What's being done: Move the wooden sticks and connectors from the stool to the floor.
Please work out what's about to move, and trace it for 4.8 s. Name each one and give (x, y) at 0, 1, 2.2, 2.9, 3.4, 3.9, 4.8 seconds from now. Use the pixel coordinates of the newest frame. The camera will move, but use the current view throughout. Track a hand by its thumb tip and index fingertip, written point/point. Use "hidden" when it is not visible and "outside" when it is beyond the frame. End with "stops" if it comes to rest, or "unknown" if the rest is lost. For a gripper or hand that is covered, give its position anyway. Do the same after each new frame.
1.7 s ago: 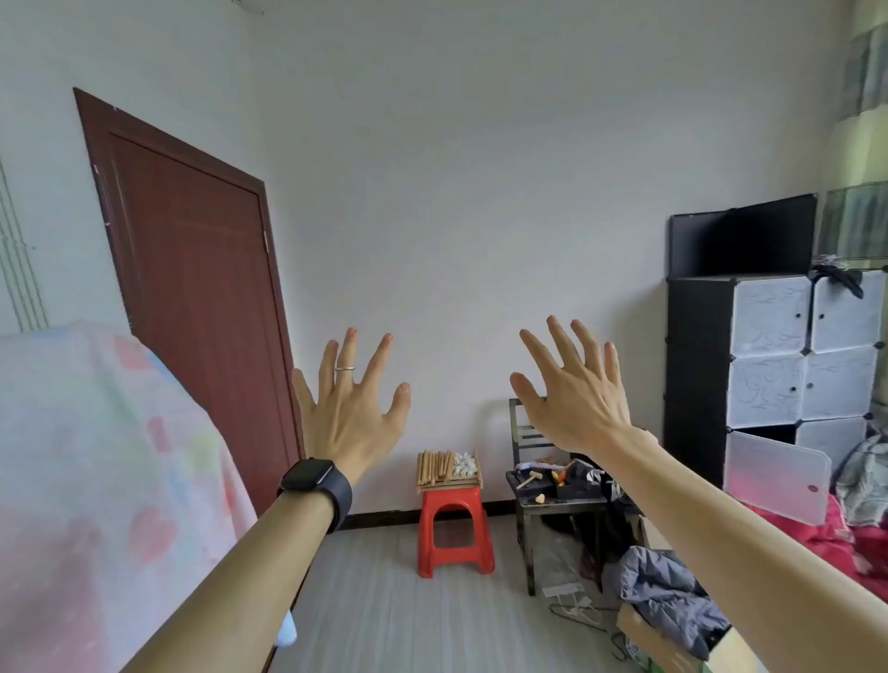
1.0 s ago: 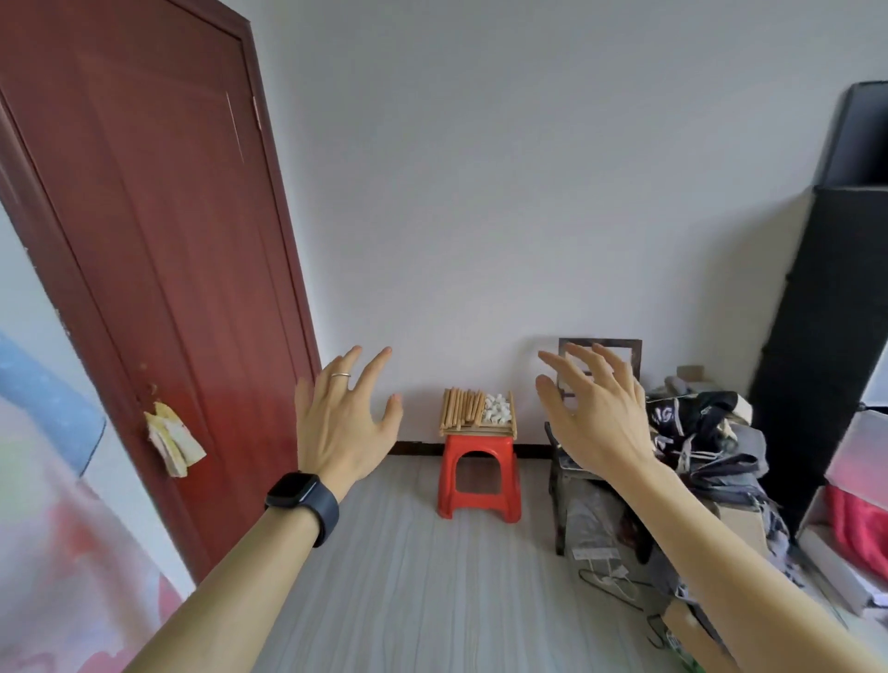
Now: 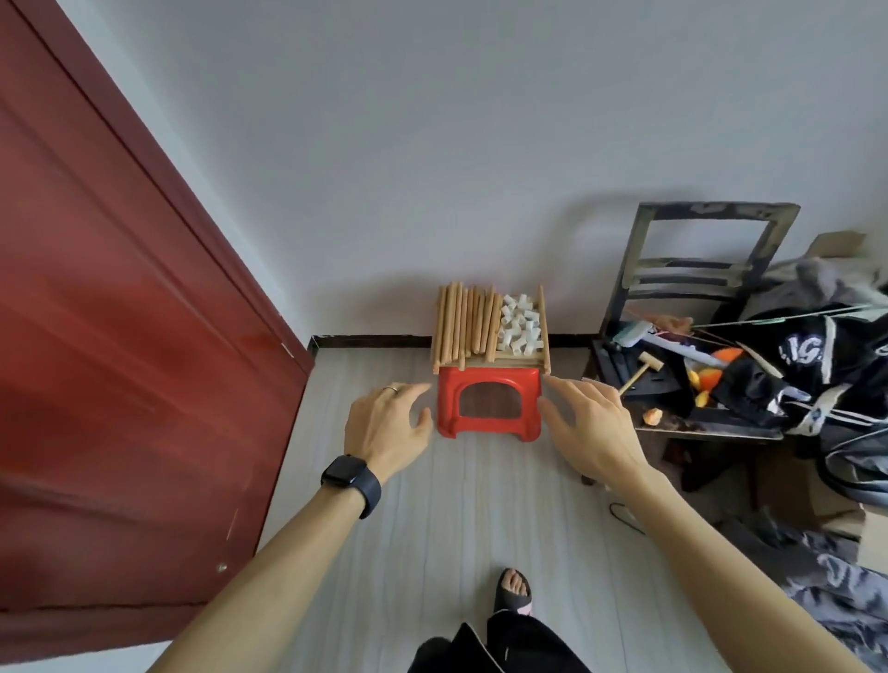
slatted wooden rack panels: (491, 333) (491, 333) (492, 301) (620, 314) outside outside hidden
pile of white plastic connectors: (520, 325) (520, 325) (526, 296) (668, 342) outside hidden hidden
left hand: (427, 408)/(426, 383) (428, 302)/(424, 309) (437, 271)/(442, 292) (586, 225)/(572, 258) outside outside unknown
right hand: (545, 398)/(547, 375) (544, 303)/(543, 309) (555, 287)/(550, 309) (723, 353)/(688, 385) outside unknown

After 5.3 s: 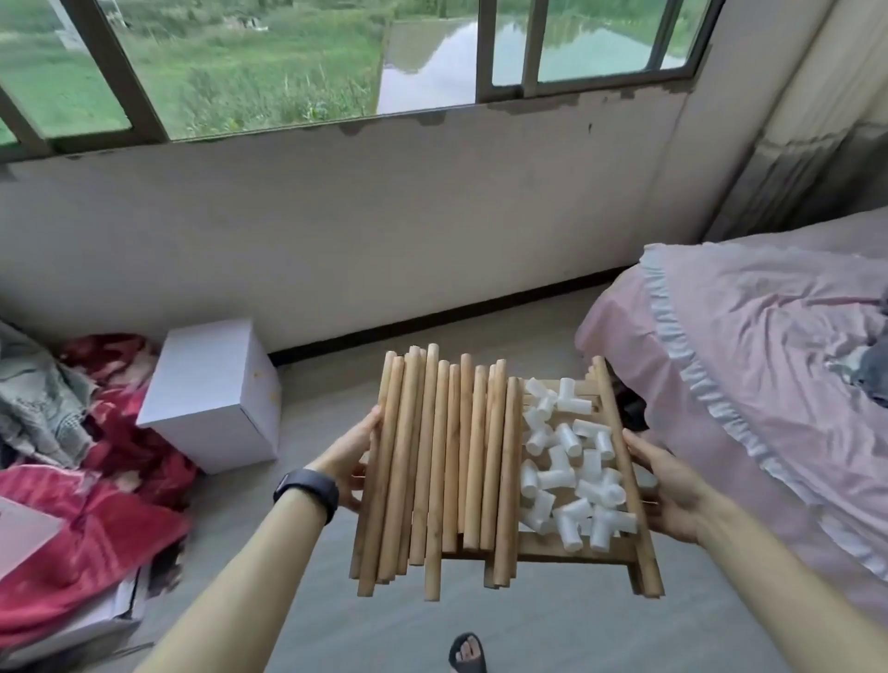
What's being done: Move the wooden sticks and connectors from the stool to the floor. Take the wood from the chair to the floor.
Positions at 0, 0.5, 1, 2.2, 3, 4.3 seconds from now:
slatted wooden rack panels: (506, 469) (501, 496) (493, 559) (480, 541) stops
pile of white plastic connectors: (573, 465) (541, 479) (522, 541) (503, 531) stops
left hand: (384, 400)/(393, 444) (413, 465)/(427, 489) (426, 555)/(445, 568) (439, 497)/(439, 505) outside unknown
right hand: (618, 433)/(598, 460) (567, 452)/(561, 467) (535, 517)/(533, 529) (476, 506)/(477, 520) outside unknown

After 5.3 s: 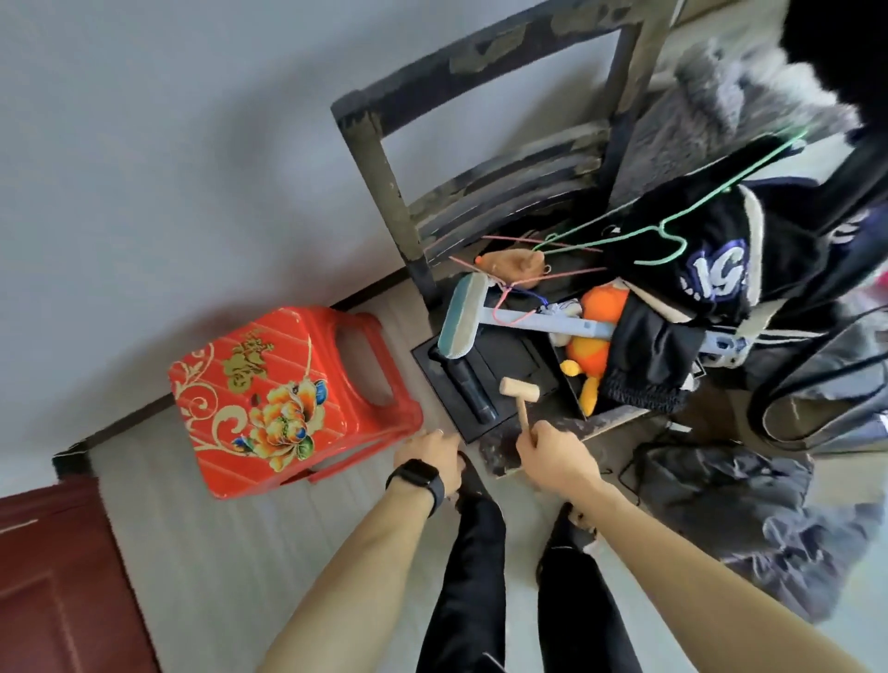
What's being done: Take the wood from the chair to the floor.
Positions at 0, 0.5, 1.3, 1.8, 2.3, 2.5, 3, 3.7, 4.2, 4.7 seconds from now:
small wooden mallet: (522, 405) outside hidden hidden hidden hidden outside outside outside outside
left hand: (452, 456)/(453, 443) (778, 587)/(747, 548) unknown
right hand: (523, 430)/(536, 450) outside unknown

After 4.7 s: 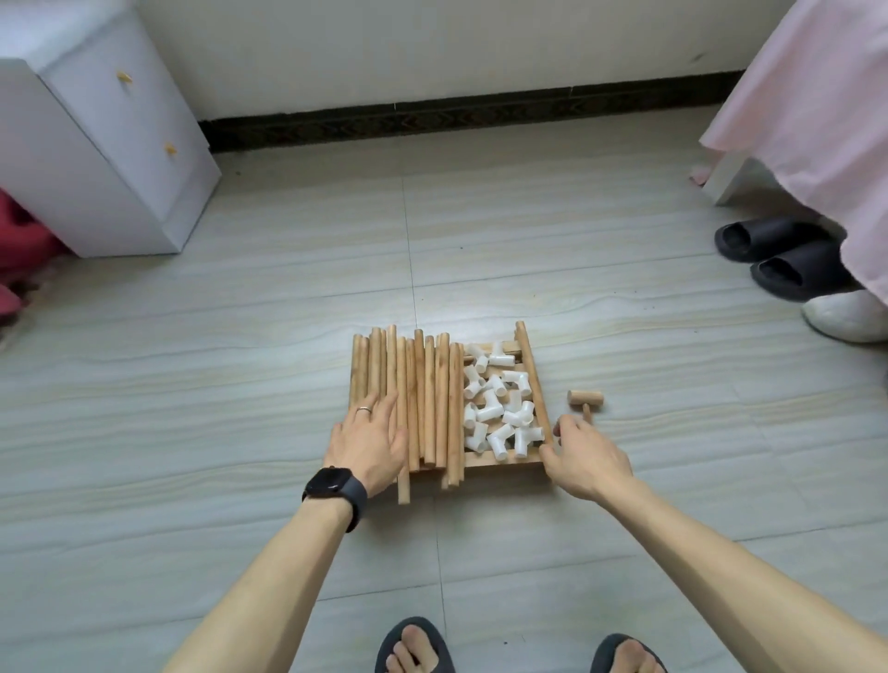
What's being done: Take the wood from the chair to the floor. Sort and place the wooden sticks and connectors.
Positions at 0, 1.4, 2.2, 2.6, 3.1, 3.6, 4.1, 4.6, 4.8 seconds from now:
slatted wooden rack panels: (447, 408) (472, 458) (474, 466) stops
pile of white plastic connectors: (499, 402) (527, 453) (533, 456) stops
pair of long wooden sticks: hidden (375, 469) (375, 467) (375, 467) (375, 467) (369, 470) (359, 460) (265, 469) (59, 514)
bunch of three short wooden sticks: hidden (476, 469) (480, 479) (480, 479) (478, 478) (471, 479) (479, 477) (432, 438) (310, 457)
left hand: (402, 424)/(392, 387) (366, 520)/(367, 512) (467, 478)/(436, 446) (473, 482)/(443, 453) (434, 478)/(434, 459) (387, 481)/(362, 474) (364, 477)/(360, 478) (289, 436)/(291, 441) (88, 442)/(105, 421)
right hand: (547, 440)/(558, 433) (588, 517)/(579, 499) (557, 479)/(568, 455) (481, 470)/(498, 468) (451, 467)/(487, 480) (460, 466)/(476, 485) (465, 465)/(484, 480) (398, 421)/(414, 428) (254, 458)/(294, 457)

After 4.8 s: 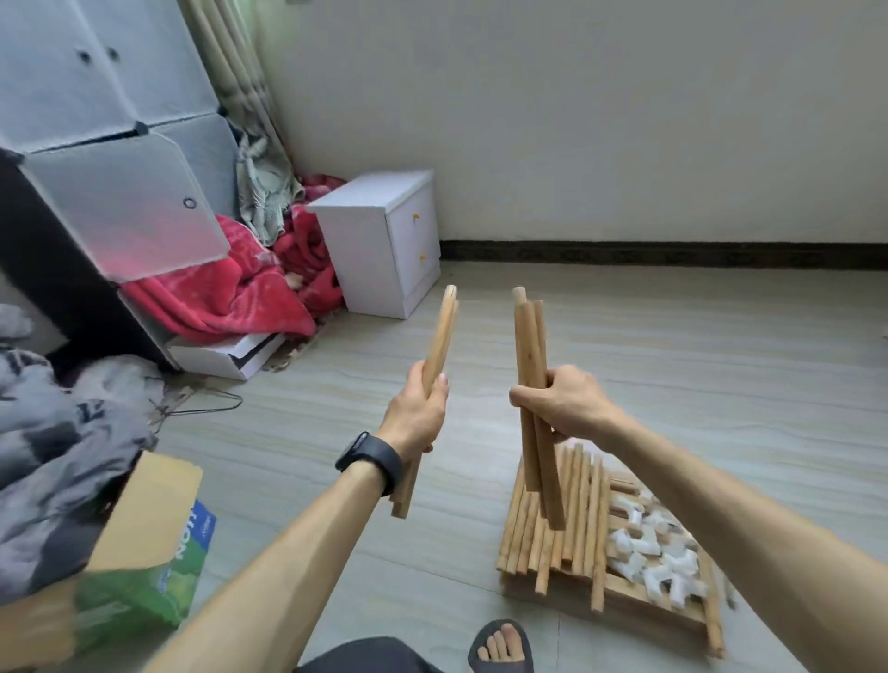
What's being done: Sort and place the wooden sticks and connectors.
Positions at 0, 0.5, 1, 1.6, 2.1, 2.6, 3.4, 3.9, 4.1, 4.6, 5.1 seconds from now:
pair of long wooden sticks: (426, 400) (286, 434) (316, 537) (332, 530) (330, 532) (347, 533) stops
bunch of three short wooden sticks: (537, 407) (393, 435) (405, 546) (390, 543) stops
left hand: (443, 373)/(440, 371) (295, 402)/(285, 372) (324, 552)/(313, 528) (362, 557)/(345, 529) (372, 562)/(341, 532) (360, 559)/(341, 520) (510, 451)/(522, 418) (532, 492)/(523, 480) (540, 504)/(526, 482) (549, 497)/(527, 486) (559, 504)/(540, 495)
right hand: (512, 398)/(524, 410) (364, 426)/(381, 431) (390, 540)/(404, 553) (386, 530)/(402, 532) (392, 545)/(405, 516) (394, 540)/(411, 513) (616, 515)/(629, 503) (578, 496)/(594, 505) (568, 503)/(604, 502) (580, 507)/(601, 506) (572, 498)/(606, 503)

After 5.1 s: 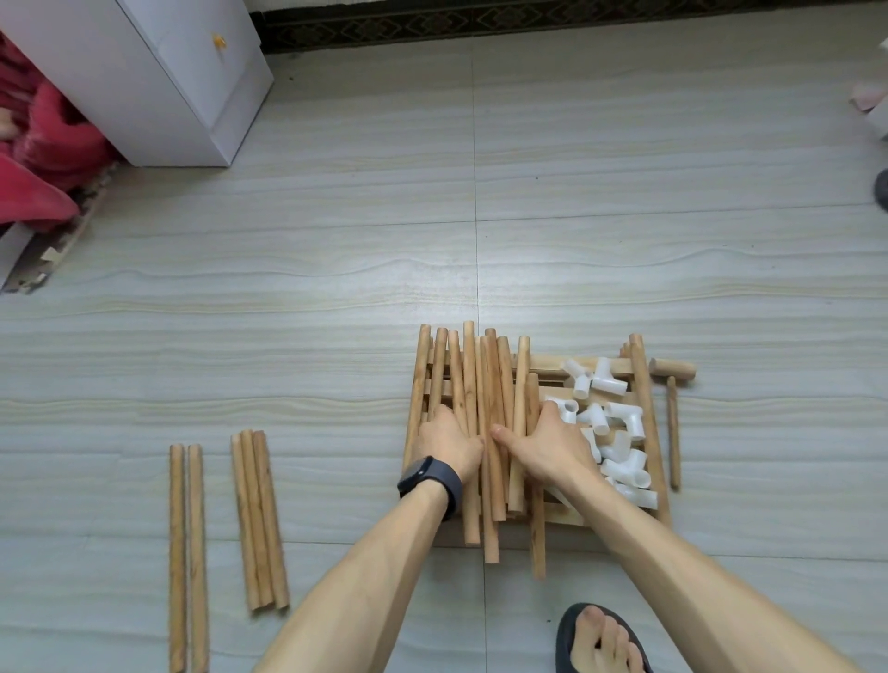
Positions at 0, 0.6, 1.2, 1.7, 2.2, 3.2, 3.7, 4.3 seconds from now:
bunch of three long wooden sticks: (451, 430) (448, 431) (321, 434) (143, 583) (168, 560) (185, 542) (177, 549) (177, 549)
bunch of three mixed wooden sticks: (524, 447) (512, 447) (517, 438) (333, 471) (305, 503) (288, 504) stops
left hand: (478, 431)/(454, 419) (458, 436)/(423, 416) (336, 435)/(313, 416) (157, 578)/(127, 579) (172, 561)/(151, 556) (196, 527)/(177, 505) (259, 491)/(237, 445) (447, 453)/(427, 461)
right hand: (495, 422)/(539, 411) (490, 433)/(535, 410) (504, 428)/(515, 423) (320, 476)/(331, 464) (295, 510)/(303, 507) (290, 498)/(299, 465) (379, 472)/(381, 443) (454, 452)/(476, 431)

